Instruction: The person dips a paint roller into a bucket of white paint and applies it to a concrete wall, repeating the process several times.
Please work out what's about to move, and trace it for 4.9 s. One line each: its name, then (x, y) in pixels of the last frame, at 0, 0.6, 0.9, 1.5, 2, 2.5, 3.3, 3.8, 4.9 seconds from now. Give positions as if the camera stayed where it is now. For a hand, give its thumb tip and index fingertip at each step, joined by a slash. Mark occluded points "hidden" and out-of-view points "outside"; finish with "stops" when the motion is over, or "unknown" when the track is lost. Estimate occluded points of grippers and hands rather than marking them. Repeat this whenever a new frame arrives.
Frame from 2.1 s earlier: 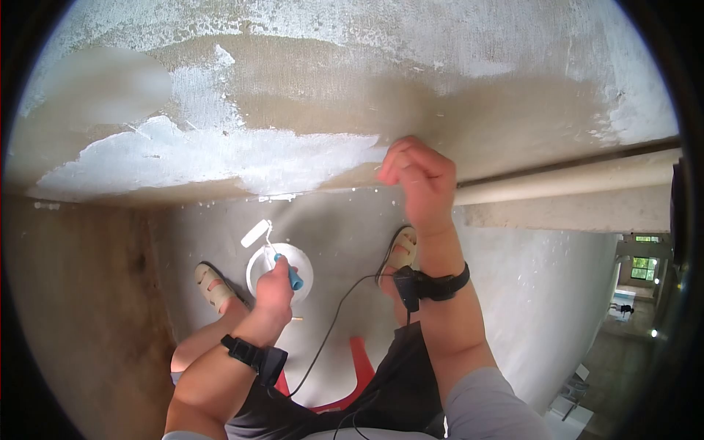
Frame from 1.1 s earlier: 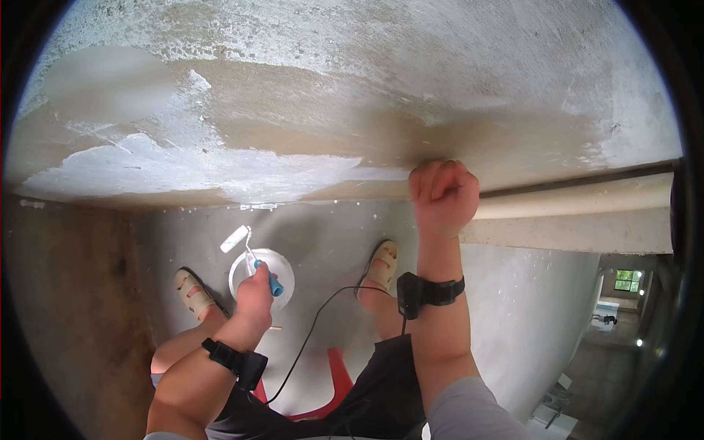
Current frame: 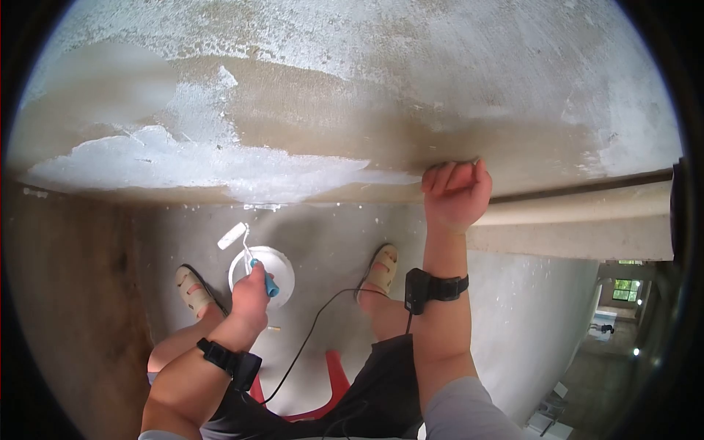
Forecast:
small paint roller with blue handle: (248, 252) (241, 271) (243, 274) (252, 263) (252, 251) (250, 262) (244, 278) (247, 279) (284, 274)
white paint bucket: (261, 278) (253, 298) (257, 300) (264, 293) (264, 278) (262, 291) (257, 309) (248, 314) (255, 308)
left hand: (256, 262)/(271, 276) (253, 281)/(263, 289) (255, 283)/(265, 291) (260, 275)/(274, 290) (260, 264)/(272, 280) (259, 272)/(272, 288) (258, 287)/(271, 295) (256, 294)/(271, 301) (247, 297)/(256, 308)
right hand: (482, 163)/(458, 189) (418, 201)/(422, 241) (418, 200)/(419, 233) (522, 180)/(498, 209) (508, 161)/(485, 189) (488, 168)/(470, 195) (335, 248)/(342, 277) (271, 316)/(269, 321) (300, 304)/(301, 310)

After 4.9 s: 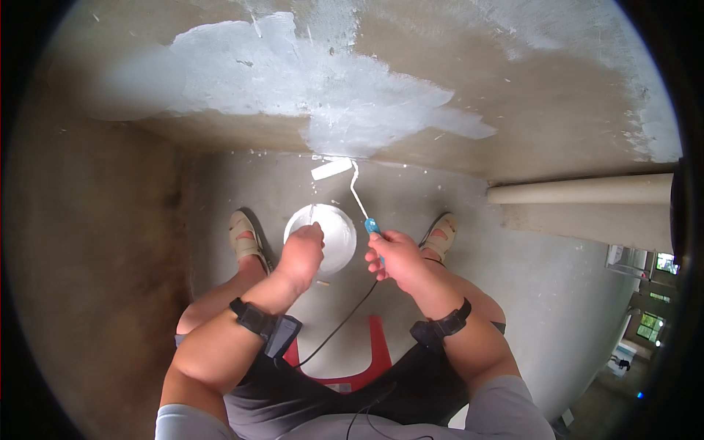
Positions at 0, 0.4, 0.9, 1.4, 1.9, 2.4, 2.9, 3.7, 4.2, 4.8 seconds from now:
small paint roller with blue handle: (359, 202) (360, 212) (340, 240) (334, 240) (328, 242) (329, 239) (362, 233) (475, 193) (465, 191) (438, 181)
white paint bucket: (320, 239) (293, 217) (312, 227) (312, 225) (300, 225) (309, 228) (309, 225) (370, 216) (368, 222) (362, 219)
left hand: (314, 224)/(321, 240) (294, 200)/(301, 207) (299, 206)/(307, 219) (305, 211)/(309, 223) (293, 210)/(297, 223) (299, 208)/(299, 223) (302, 196)/(309, 212) (367, 188)/(371, 202) (371, 193)/(376, 207) (363, 193)/(368, 206)
right hand: (371, 234)/(369, 244) (388, 251)/(393, 258) (361, 262)/(369, 273) (353, 259)/(360, 274) (350, 261)/(358, 275) (351, 258)/(359, 271) (396, 266)/(397, 277) (481, 241)/(465, 244) (466, 234)/(454, 240) (450, 209)/(438, 219)

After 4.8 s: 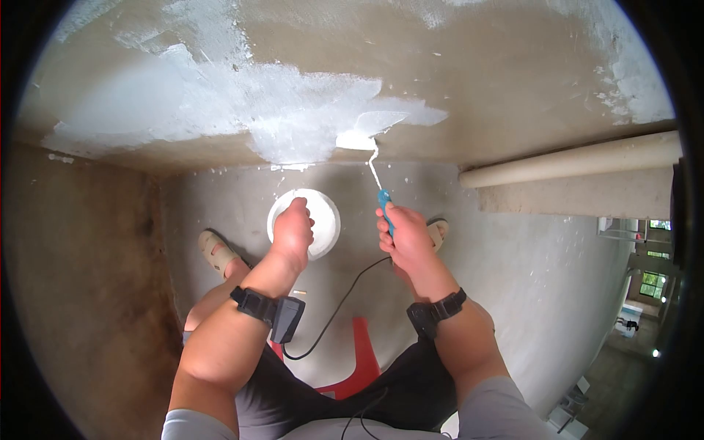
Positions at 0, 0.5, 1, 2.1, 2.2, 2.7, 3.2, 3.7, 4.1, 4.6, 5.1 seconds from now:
small paint roller with blue handle: (375, 176) (347, 175) (358, 175) (361, 176) (360, 175) (351, 186) (350, 181) (345, 188) (349, 181) (350, 187) (353, 189)
white paint bucket: (304, 224) (283, 220) (285, 223) (293, 224) (289, 222) (297, 230) (286, 227) (287, 226) (300, 230) (294, 225) (301, 232)
right hand: (391, 203)/(381, 215) (355, 192)/(349, 202) (372, 201)/(363, 210) (367, 200)/(360, 208) (368, 199)/(360, 203) (352, 228)/(353, 224) (364, 224)/(371, 215) (353, 232)/(352, 234) (358, 225)/(355, 227) stops

